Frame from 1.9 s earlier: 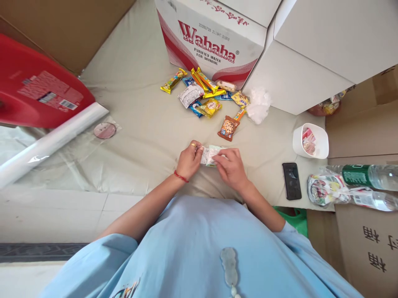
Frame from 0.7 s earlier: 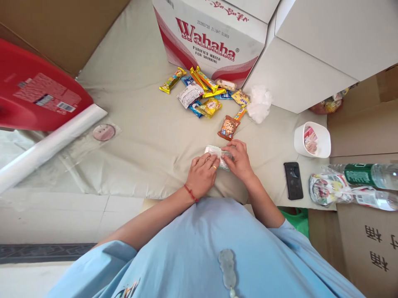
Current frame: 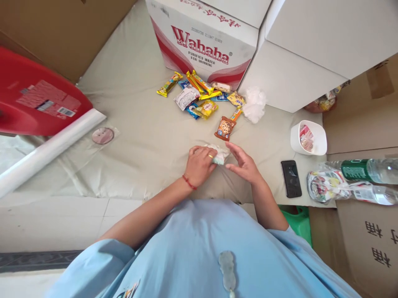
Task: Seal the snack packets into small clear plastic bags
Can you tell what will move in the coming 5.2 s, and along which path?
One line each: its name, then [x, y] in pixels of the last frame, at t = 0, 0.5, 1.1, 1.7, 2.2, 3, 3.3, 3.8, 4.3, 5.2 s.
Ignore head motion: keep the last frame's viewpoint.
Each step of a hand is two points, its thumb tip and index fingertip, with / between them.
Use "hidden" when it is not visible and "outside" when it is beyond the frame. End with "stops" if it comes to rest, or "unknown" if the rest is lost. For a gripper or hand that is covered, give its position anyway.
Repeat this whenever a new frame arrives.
white and green snack packet in clear wrap: [218, 155] [228, 158] [322, 135] [311, 136] [307, 133] [293, 124] stops
clear plastic sheet: hidden hidden hidden hidden hidden [261, 99] [255, 151] [211, 172] [204, 169] [203, 177]
white plastic bowl: [308, 138] [308, 138] [308, 138] [308, 138] [301, 134] [288, 126] stops
left hand: [216, 161]/[218, 154] [233, 154]/[228, 154] [193, 164]/[191, 163] [194, 170]/[194, 167] [180, 173]/[183, 170] [165, 175]/[168, 170] [168, 173]/[171, 171] [208, 177]/[204, 179] [207, 181]/[205, 180] unknown
right hand: [226, 166]/[226, 143] [230, 161]/[225, 151] [325, 133]/[324, 131] [322, 135]/[316, 135] [297, 138]/[300, 135] [269, 106]/[268, 106] [253, 153]/[257, 156] [221, 172]/[223, 173] [207, 182]/[209, 175] [213, 171]/[216, 161]

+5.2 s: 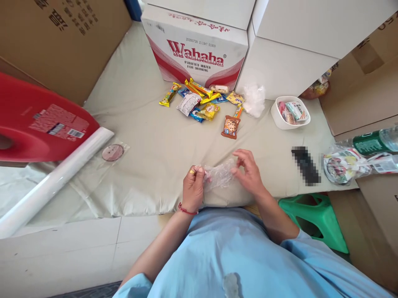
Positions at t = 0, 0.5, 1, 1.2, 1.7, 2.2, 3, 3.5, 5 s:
clear plastic sheet: [220, 175] [221, 166] [223, 170] [217, 171] [196, 173] [199, 169] [217, 170] [215, 167] [214, 172]
yellow snack packet: [209, 111] [209, 111] [209, 111] [209, 111] [209, 111] [209, 111] [209, 111] [209, 111] [204, 164]
right hand: [229, 167]/[229, 157] [251, 156]/[252, 158] [258, 157]/[256, 150] [228, 170]/[228, 151] [228, 160]/[223, 159] [242, 166]/[236, 171] [256, 159]/[248, 161] [235, 166]/[230, 153] [215, 173]/[206, 157]

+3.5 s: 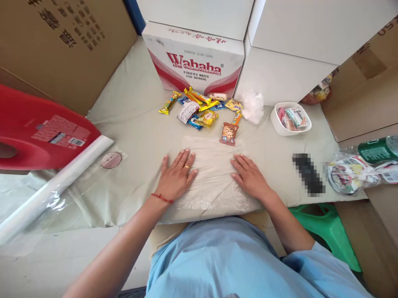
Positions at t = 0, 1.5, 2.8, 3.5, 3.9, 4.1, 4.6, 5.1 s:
yellow snack packet: [208, 118] [197, 173] [189, 177] stops
light blue snack packet: [219, 106] [219, 106] [216, 112] [219, 111] [212, 167] stops
right hand: [233, 175]/[229, 161] [212, 181]/[204, 165] [216, 117]/[219, 111] [225, 111]/[221, 112] [214, 160]/[209, 161] [208, 169]/[205, 160] [210, 176]/[205, 161] [208, 175]/[203, 164]

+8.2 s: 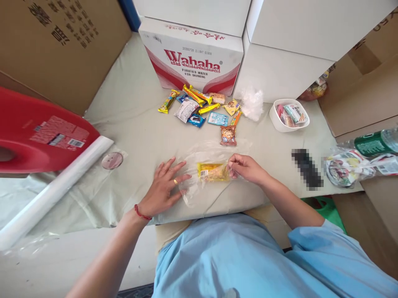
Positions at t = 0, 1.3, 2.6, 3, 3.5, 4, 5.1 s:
clear plastic sheet: [211, 175] [204, 159] [207, 168] [214, 168] [216, 173] [202, 166] [206, 170]
yellow snack packet: [213, 171] [203, 169] [202, 167] [204, 168] [208, 169] [202, 166] [206, 170]
left hand: [182, 187]/[189, 180] [197, 179]/[206, 170] [168, 161]/[164, 156] [201, 168]/[201, 167] [206, 179]/[212, 165] [207, 182]/[212, 166] [206, 170]/[203, 166]
right hand: [226, 164]/[230, 168] [210, 184]/[201, 174] [210, 179]/[197, 171] [208, 187]/[198, 174] [232, 177]/[233, 173] [202, 159]/[204, 159] [212, 165]/[208, 160]

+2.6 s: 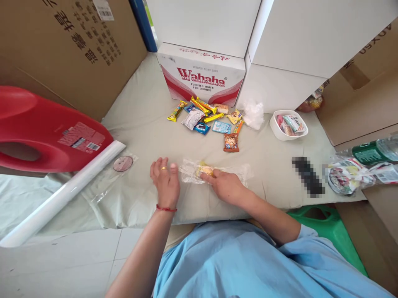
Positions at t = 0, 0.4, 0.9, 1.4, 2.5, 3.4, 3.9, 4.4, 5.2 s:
clear plastic sheet: [211, 172] [218, 173] [220, 178] [207, 170] [211, 173] [223, 171] [297, 118] [282, 118] [283, 119]
yellow snack packet: [206, 171] [208, 172] [212, 173] [207, 170] [211, 173] [224, 170] [297, 118] [281, 118] [283, 119]
left hand: [175, 165]/[172, 160] [206, 172]/[206, 171] [210, 184]/[216, 170] [211, 187]/[216, 170] [211, 174]/[208, 170] [226, 172]/[219, 167] [198, 189]/[194, 186] [206, 196]/[211, 193] [207, 198]/[214, 193]
right hand: [213, 183]/[201, 176] [212, 191]/[203, 178] [235, 183]/[236, 178] [207, 163]/[209, 164] [217, 169]/[212, 164] [226, 173]/[222, 171] [303, 114]/[308, 111] [287, 115]/[285, 119] [286, 116]/[284, 114]

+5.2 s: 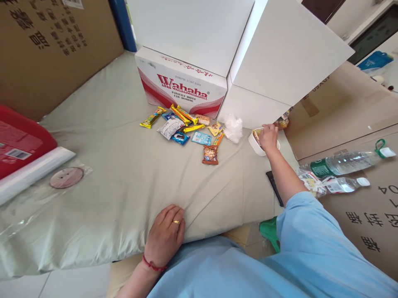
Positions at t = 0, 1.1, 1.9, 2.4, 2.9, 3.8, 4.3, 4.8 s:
clear plastic sheet: [258, 135] hidden [258, 143] stops
yellow snack packet: [257, 135] hidden [258, 143] stops
clear plastic sheet: hidden [238, 128] [206, 187] [190, 195] [185, 187] [192, 191] [187, 202] [198, 202]
left hand: [180, 218]/[188, 212] [181, 216]/[187, 212] [154, 192]/[171, 189] [171, 193]/[171, 203] [175, 198]/[167, 190] [161, 195]/[153, 193] [154, 196]/[148, 204] [163, 204]/[175, 188]
right hand: [260, 133]/[258, 131] [247, 130]/[246, 126] [219, 185]/[219, 190] [221, 185]/[216, 182] [201, 193]/[198, 194] [225, 193]/[227, 178] [209, 176]/[210, 179] [231, 168]/[227, 166]

